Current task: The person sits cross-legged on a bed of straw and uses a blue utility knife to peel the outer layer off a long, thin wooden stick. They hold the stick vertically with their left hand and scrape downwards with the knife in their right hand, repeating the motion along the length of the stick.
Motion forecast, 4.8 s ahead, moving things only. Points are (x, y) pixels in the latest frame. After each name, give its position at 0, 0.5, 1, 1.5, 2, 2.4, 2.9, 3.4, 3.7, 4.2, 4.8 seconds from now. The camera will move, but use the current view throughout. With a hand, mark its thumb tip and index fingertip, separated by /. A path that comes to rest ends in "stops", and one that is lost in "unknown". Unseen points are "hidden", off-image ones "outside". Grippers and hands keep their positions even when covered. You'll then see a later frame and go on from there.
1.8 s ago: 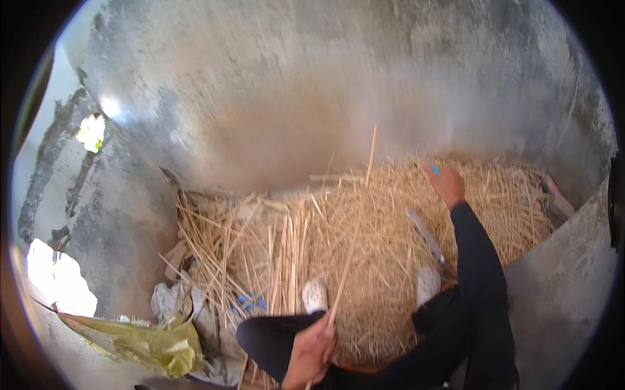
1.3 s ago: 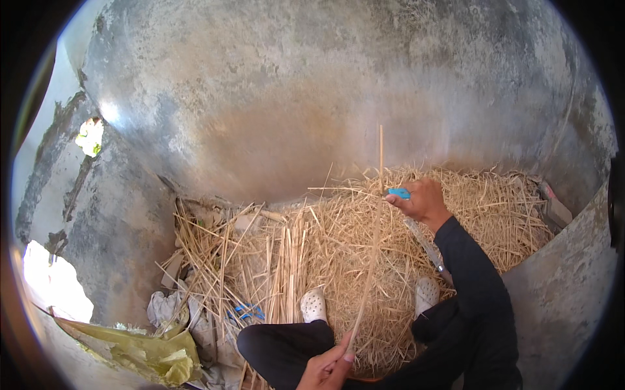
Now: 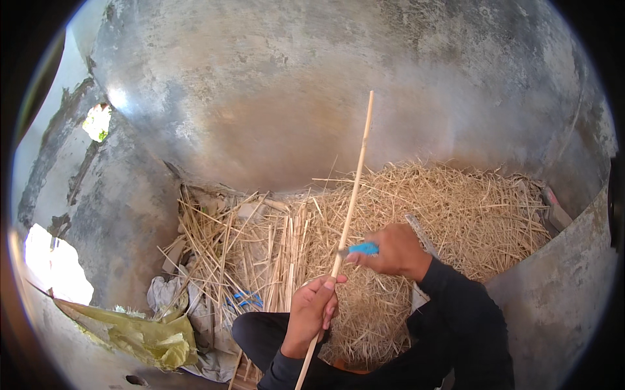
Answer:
long thin wooden stick: (345, 237) (349, 243) (359, 253) (308, 198) (292, 181) (360, 208) (381, 200) (352, 184) (343, 200) (351, 202) (375, 237)
blue utility knife: (362, 249) (374, 221) (395, 176) (393, 181) (390, 187) (418, 173) (413, 168) (358, 231) (355, 234) (370, 206) (412, 174)
left hand: (329, 280)/(344, 280) (332, 292)/(347, 292) (339, 306)/(352, 307) (311, 238)/(320, 231) (317, 172)/(322, 167) (364, 236)/(369, 229) (313, 306)/(320, 312) (321, 304)/(329, 296) (321, 311)/(319, 299) (320, 323)/(323, 316) (317, 358)/(317, 354)
right hand: (350, 261)/(382, 254) (361, 233)/(387, 231) (381, 181)/(406, 186) (399, 155)/(413, 176) (369, 189)/(372, 205) (407, 158)/(398, 180) (403, 157)/(396, 179) (344, 246)/(377, 239) (340, 251)/(375, 240) (356, 218)/(385, 222) (399, 176)/(420, 186)

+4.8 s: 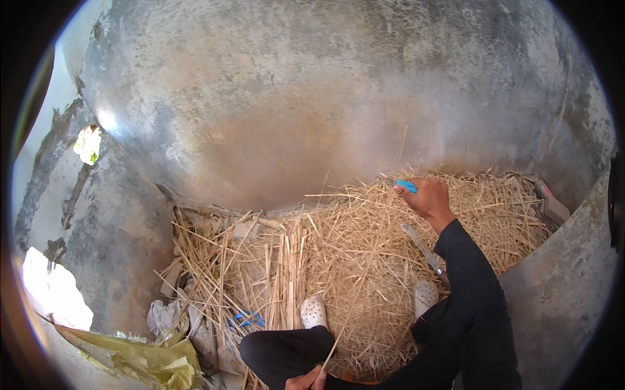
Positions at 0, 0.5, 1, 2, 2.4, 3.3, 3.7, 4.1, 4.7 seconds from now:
long thin wooden stick: (374, 252) (392, 273) (347, 227) (361, 256) (352, 255) (354, 247) (368, 258) (374, 264) (389, 303)
blue utility knife: (406, 186) (456, 168) (385, 254) (374, 238) (363, 275) (362, 261) (382, 242) (400, 215) (446, 162)
left hand: (325, 376)/(325, 371) outside/(320, 387) (329, 336)/(342, 337) (342, 376)/(347, 373) (330, 376)/(335, 370) (329, 377)/(328, 372) outside/(329, 386) outside outside
right hand: (393, 190)/(414, 197) (443, 164)/(458, 177) (373, 267)/(397, 259) (360, 258)/(386, 255) (353, 280)/(382, 271) (353, 269)/(380, 257) (372, 246)/(400, 243) (386, 221)/(411, 221) (434, 155)/(450, 167)

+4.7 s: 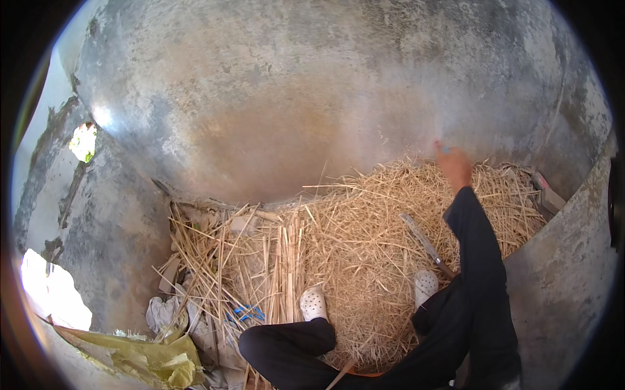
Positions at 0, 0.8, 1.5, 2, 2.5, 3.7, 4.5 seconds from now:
long thin wooden stick: (391, 292) (353, 210) (360, 223) (362, 228) (409, 267) (368, 248) (371, 260)
blue utility knife: (444, 150) (368, 254) (369, 252) (372, 242) (442, 166) (387, 223) (390, 205)
left hand: outside (337, 321)/(352, 322) (337, 340)/(351, 344) (338, 355)/(349, 360) outside (353, 347)/(355, 333) (351, 376)/(354, 358)
right hand: (433, 143)/(448, 156) (358, 273)/(386, 253) (359, 259)/(387, 250) (365, 242)/(387, 235) (428, 157)/(440, 179) (374, 233)/(401, 235) (378, 216)/(403, 220)

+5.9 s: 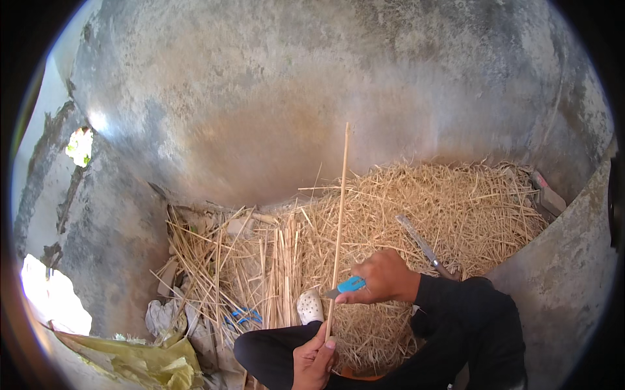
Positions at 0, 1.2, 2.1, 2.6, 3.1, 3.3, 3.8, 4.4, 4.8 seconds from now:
long thin wooden stick: (338, 244) (344, 258) (408, 284) (382, 254) (351, 262) (368, 269) (361, 271) (368, 273) (366, 262)
blue utility knife: (351, 286) (362, 245) (444, 165) (411, 188) (373, 228) (400, 200) (383, 207) (395, 196) (409, 181)
left hand: (333, 341)/(340, 327) (344, 365)/(339, 331) outside/(360, 363) (352, 365)/(354, 334) (345, 324)/(350, 304) (351, 344)/(356, 324) (350, 352)/(349, 333) (353, 367)/(351, 349) (344, 353)/(345, 333)
right hand: (343, 299)/(370, 275) (350, 257)/(378, 252) (429, 154)/(441, 180) (390, 189)/(396, 202) (361, 236)/(394, 236) (384, 211)/(411, 218) (372, 214)/(398, 221) (380, 213)/(403, 220) (426, 155)/(434, 181)

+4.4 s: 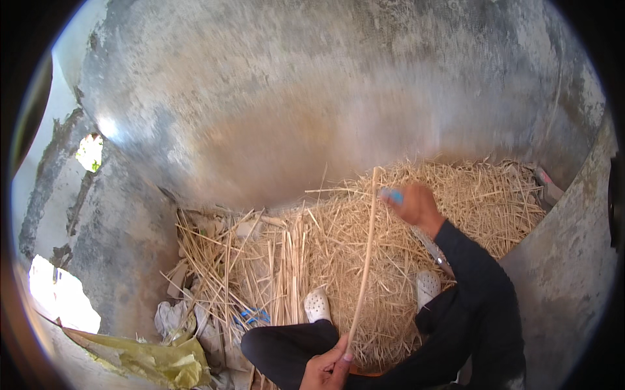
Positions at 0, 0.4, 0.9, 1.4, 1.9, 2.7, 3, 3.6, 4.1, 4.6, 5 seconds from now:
long thin wooden stick: (366, 268) (363, 257) (388, 256) (345, 246) (338, 247) (332, 253) (328, 254) (334, 247) (340, 247) (345, 235) (338, 234)
blue utility knife: (391, 195) (404, 180) (420, 162) (357, 275) (348, 277) (341, 286) (341, 289) (344, 278) (356, 258) (364, 224) (350, 261)
left hand: (353, 359)/(351, 342) (344, 344)/(345, 326) (362, 342)/(373, 329) (334, 311)/(346, 298) (333, 320)/(337, 303) (330, 330)/(328, 312) (328, 332)/(325, 313) (329, 332)/(328, 311) (334, 341)/(336, 324) (333, 351)/(331, 339) (331, 348)/(328, 332)
right hand: (377, 211)/(400, 217) (420, 154)/(430, 180) (406, 153)/(402, 165) (348, 290)/(376, 270) (340, 285)/(370, 268) (332, 300)/(365, 284) (330, 303)/(360, 284) (333, 282)/(362, 263) (343, 260)/(374, 252) (347, 247)/(378, 243) (338, 281)/(371, 268)

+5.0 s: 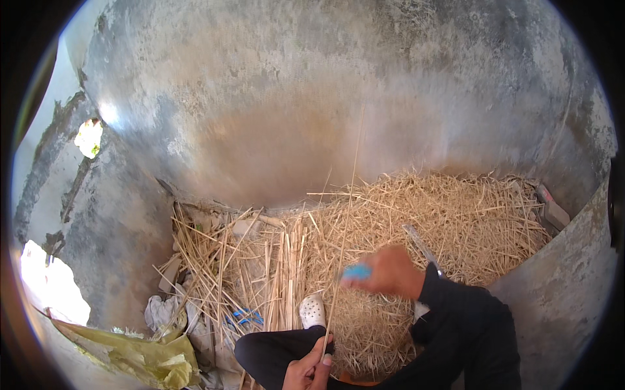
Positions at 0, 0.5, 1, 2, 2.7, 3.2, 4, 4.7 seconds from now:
long thin wooden stick: (345, 244) (345, 244) (341, 247) (349, 259) (383, 288) (348, 248) (347, 255) (341, 254)
blue utility knife: (355, 272) (354, 273) (341, 317) (368, 242) (429, 188) (412, 209) (363, 261) (353, 272)
left hand: (333, 362)/(329, 344) (337, 360)/(333, 336) (335, 356)/(329, 331) (332, 362)/(329, 345) outside (322, 346)/(335, 334) (340, 332)/(344, 317) (338, 342)/(336, 324)
right hand: (343, 293)/(376, 280) (342, 292)/(373, 276) (336, 336)/(362, 306) (356, 259)/(386, 249) (421, 187)/(442, 198) (398, 193)/(400, 223) (351, 275)/(382, 266) (341, 290)/(373, 272)

